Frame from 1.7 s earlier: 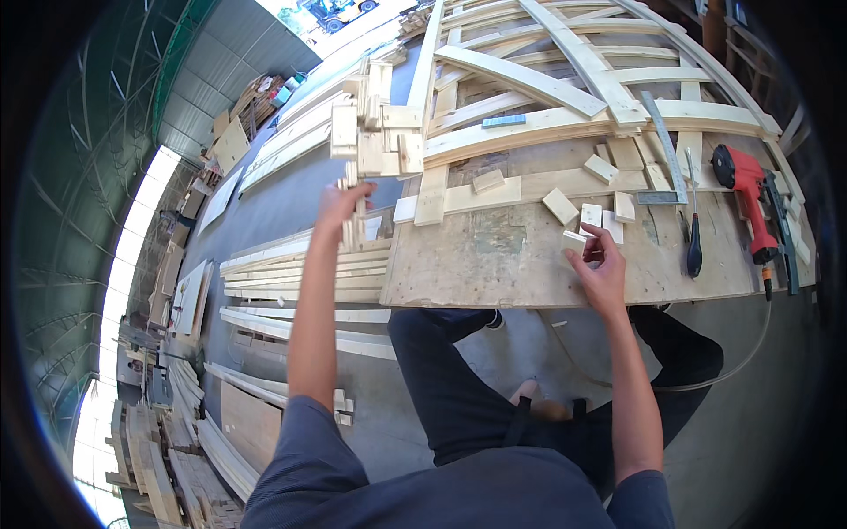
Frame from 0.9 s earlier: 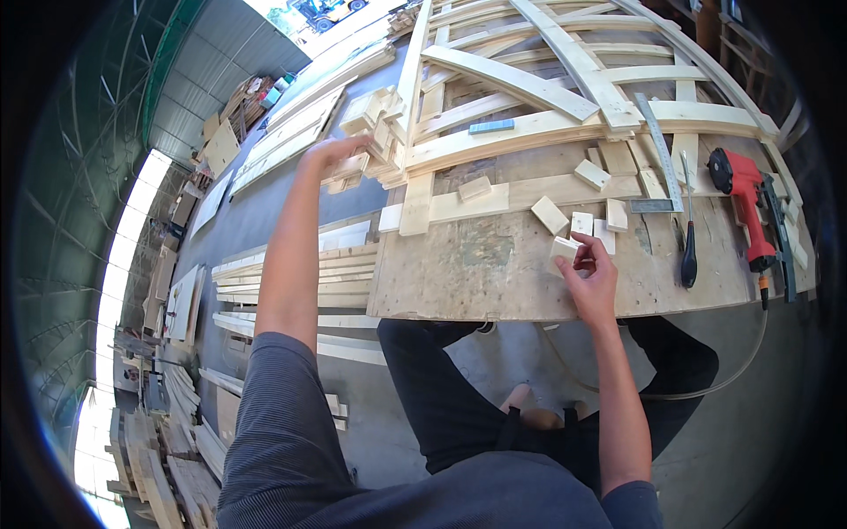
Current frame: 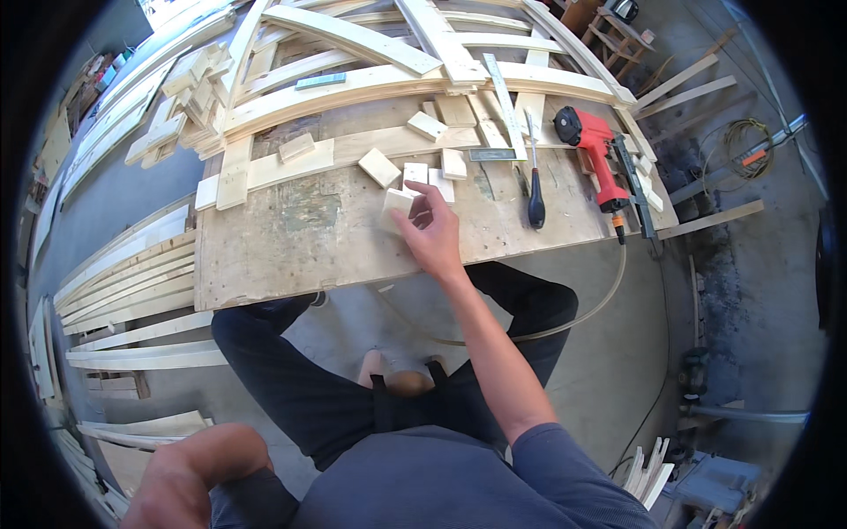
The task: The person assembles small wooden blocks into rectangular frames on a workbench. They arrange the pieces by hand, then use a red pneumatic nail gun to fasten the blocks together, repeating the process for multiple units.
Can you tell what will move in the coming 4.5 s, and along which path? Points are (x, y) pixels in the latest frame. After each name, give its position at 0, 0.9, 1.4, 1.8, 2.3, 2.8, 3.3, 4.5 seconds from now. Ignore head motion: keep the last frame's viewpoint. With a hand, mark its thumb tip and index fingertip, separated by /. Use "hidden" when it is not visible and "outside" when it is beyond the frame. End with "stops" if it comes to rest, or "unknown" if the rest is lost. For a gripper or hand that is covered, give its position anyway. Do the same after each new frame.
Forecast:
red pneumatic nail gun: (596, 148) (596, 148) (596, 148) (595, 146) (562, 70) (539, 75) stops
handful of small wooden blocks: hidden hidden hidden hidden (624, 170) (624, 170) (624, 170) (604, 164)
right hand: (392, 213)/(404, 188) (401, 211)/(414, 190) (633, 181)/(643, 182) (583, 172)/(599, 176) (550, 98)/(568, 104) (535, 93)/(549, 96) (570, 176)/(594, 165) (587, 175)/(606, 163)

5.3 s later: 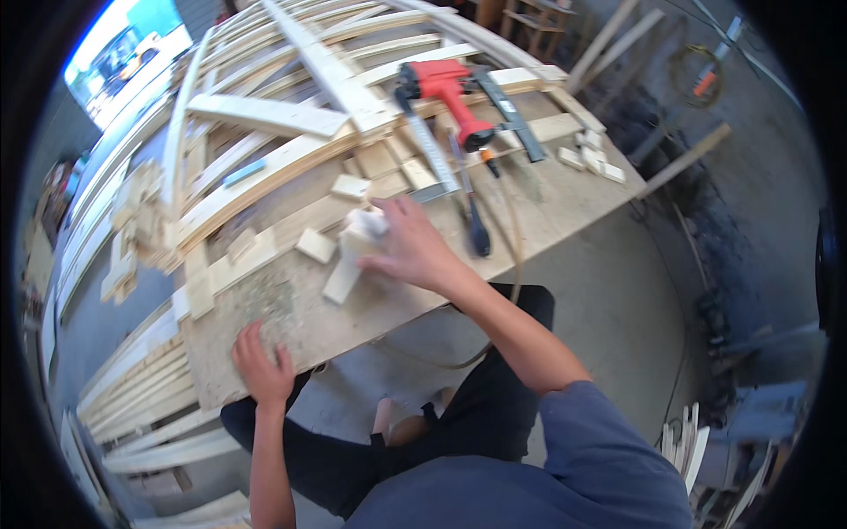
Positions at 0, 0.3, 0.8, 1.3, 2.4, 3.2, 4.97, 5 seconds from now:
small wooden block: hidden hidden hidden hidden hidden (569, 141) (532, 171) (512, 182)
handful of small wooden blocks: (596, 156) (596, 156) (599, 161) (580, 152) (589, 150) (394, 183) (363, 196) (363, 196)
left hand: (279, 347)/(259, 322) (279, 347)/(260, 321) (271, 354)/(254, 328) (269, 356)/(253, 330) (266, 362)/(250, 335) (283, 348)/(265, 324) stops
right hand: (370, 252)/(384, 202) (568, 153)/(582, 135) (606, 180)/(613, 164) (563, 165)/(572, 148) (597, 170)/(592, 146) (412, 210)/(412, 171) (530, 162)/(534, 157) (510, 179)/(513, 173)

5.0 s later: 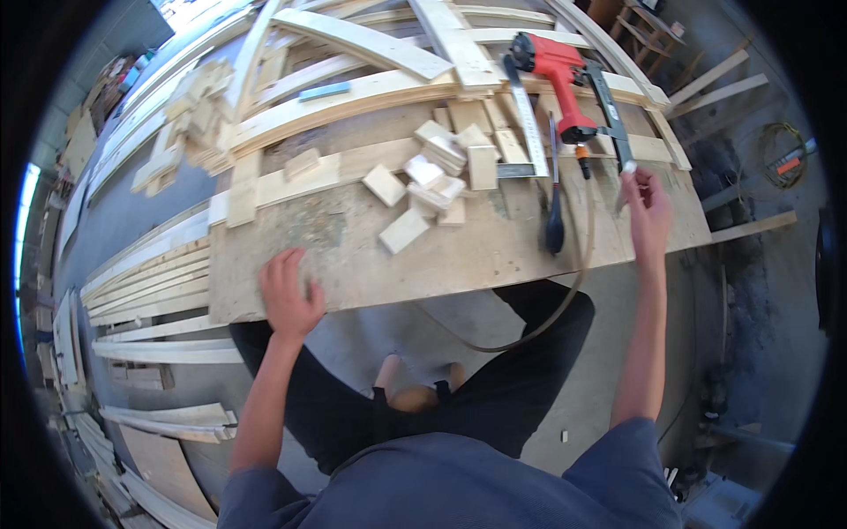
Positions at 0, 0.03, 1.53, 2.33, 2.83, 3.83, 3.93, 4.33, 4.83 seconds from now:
small wooden block: (402, 231) (402, 231) (402, 231) (402, 231) (370, 274) (358, 264) (356, 264) (350, 267) (347, 268)
small wooden block: (302, 164) (302, 164) (303, 225) (326, 252) (347, 280) (340, 270) (339, 269) (339, 267) (323, 272)
small wooden block: (626, 185) (607, 189) (385, 251) (360, 250) (388, 283) (385, 267) (384, 266) (381, 268) (409, 263)
left hand: (312, 281)/(302, 248) (313, 280)/(302, 248) (316, 228)/(299, 199) (350, 274)/(335, 221) (364, 307)/(357, 256) (362, 289)/(352, 238) (362, 288)/(352, 239) (361, 286)/(350, 235) (330, 283)/(324, 237)
right hand: (622, 174)/(625, 170) (600, 184)/(602, 178) (407, 255)/(402, 215) (389, 258)/(379, 211) (407, 292)/(402, 247) (403, 282)/(398, 230) (404, 282)/(398, 230) (404, 279)/(399, 224) (441, 266)/(421, 229)

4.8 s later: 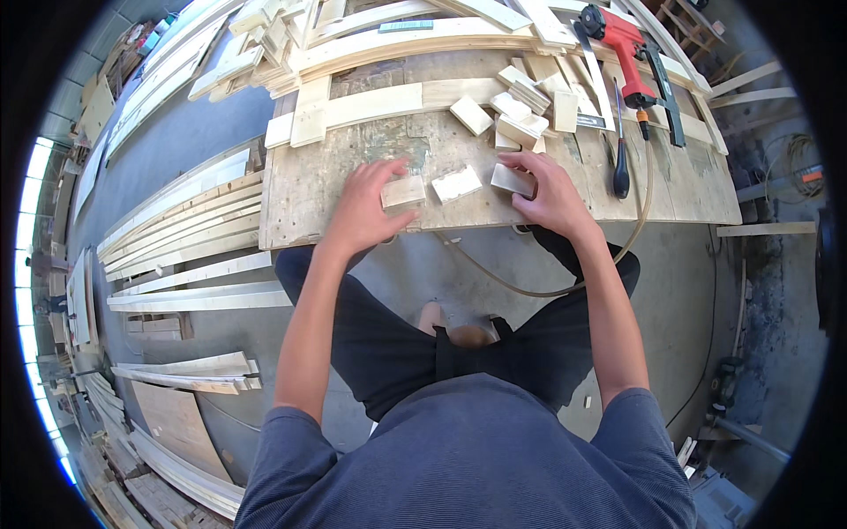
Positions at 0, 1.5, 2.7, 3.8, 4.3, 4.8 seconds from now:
small wooden block: (457, 184) (457, 184) (445, 161) (455, 167) stops
small wooden block: (402, 193) (426, 173) (418, 167) (422, 172) (422, 172) (414, 169)
small wooden block: (512, 180) (559, 170) stops
small wooden block: (470, 115) (470, 115) (498, 185) (491, 173) stops
small wooden block: (516, 131) (516, 131) (516, 131) (496, 140) (502, 142) (387, 190)
left hand: (404, 208)/(406, 158) (439, 187)/(436, 144) (431, 177)/(427, 159) (431, 184)/(431, 163) (432, 182)/(432, 160) (405, 218)/(387, 167)
right hand: (520, 198)/(504, 161) (560, 182)/(553, 149) (491, 192)/(506, 173) (521, 145)/(526, 140) (520, 147)/(531, 145) (420, 206)/(430, 193)

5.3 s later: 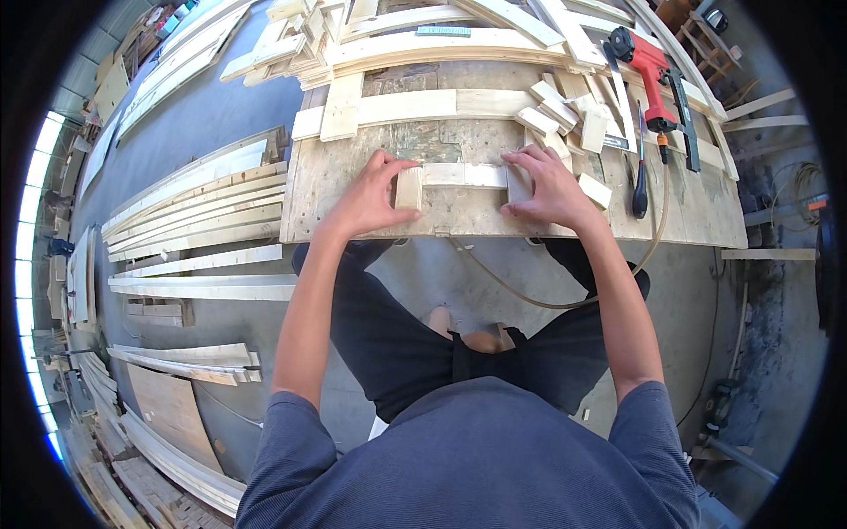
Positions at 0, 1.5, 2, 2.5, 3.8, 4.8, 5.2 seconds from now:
small wooden block: (536, 122) (540, 118) (427, 221) (423, 217) (448, 204) (444, 197) (445, 197)
left hand: (414, 217)/(415, 167) (388, 204)/(376, 166) (417, 242)/(407, 215) (412, 232)/(402, 211) (413, 196)/(419, 180) (424, 216)/(420, 167) (424, 218)/(428, 166)
right hand: (509, 210)/(506, 158) (542, 137)/(548, 129) (446, 215)/(448, 206) (435, 231)/(443, 206) (463, 221)/(466, 204) (458, 211)/(461, 190) (458, 214)/(459, 195)

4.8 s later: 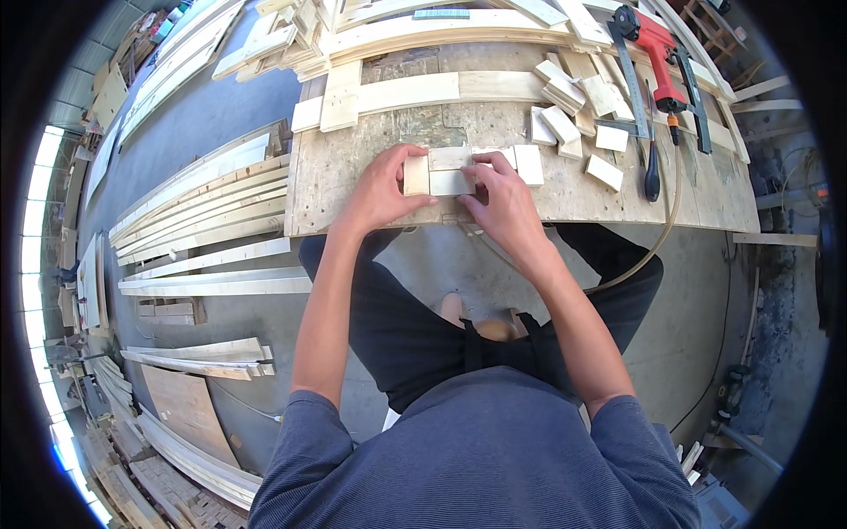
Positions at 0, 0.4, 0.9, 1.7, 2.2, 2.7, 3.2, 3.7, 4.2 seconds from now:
small wooden block: (494, 157) (494, 157) (494, 157) (494, 157) (493, 159) (494, 154) (488, 135) stops
small wooden block: (450, 157) (450, 157) (450, 157) (448, 150) (455, 138) stops
small wooden block: (416, 176) (415, 176) (415, 175) (430, 189) (438, 169) stops
small wooden block: (450, 183) (451, 182) (467, 203) (471, 213) (482, 194) stops
left hand: (430, 202)/(424, 153) (431, 204)/(433, 151) (420, 202)/(428, 154) (432, 215)/(440, 163) (439, 195)/(445, 148) (447, 195)/(447, 145) (443, 193)/(446, 147) (447, 193)/(450, 144) (448, 191)/(450, 141)
right hand: (466, 196)/(467, 174) (465, 199)/(466, 180) (485, 221)/(481, 203) (490, 229)/(484, 210) (488, 168)/(490, 134) (509, 162)/(504, 138) (504, 147)/(499, 129) (514, 144)/(519, 118) (522, 190)/(524, 161)

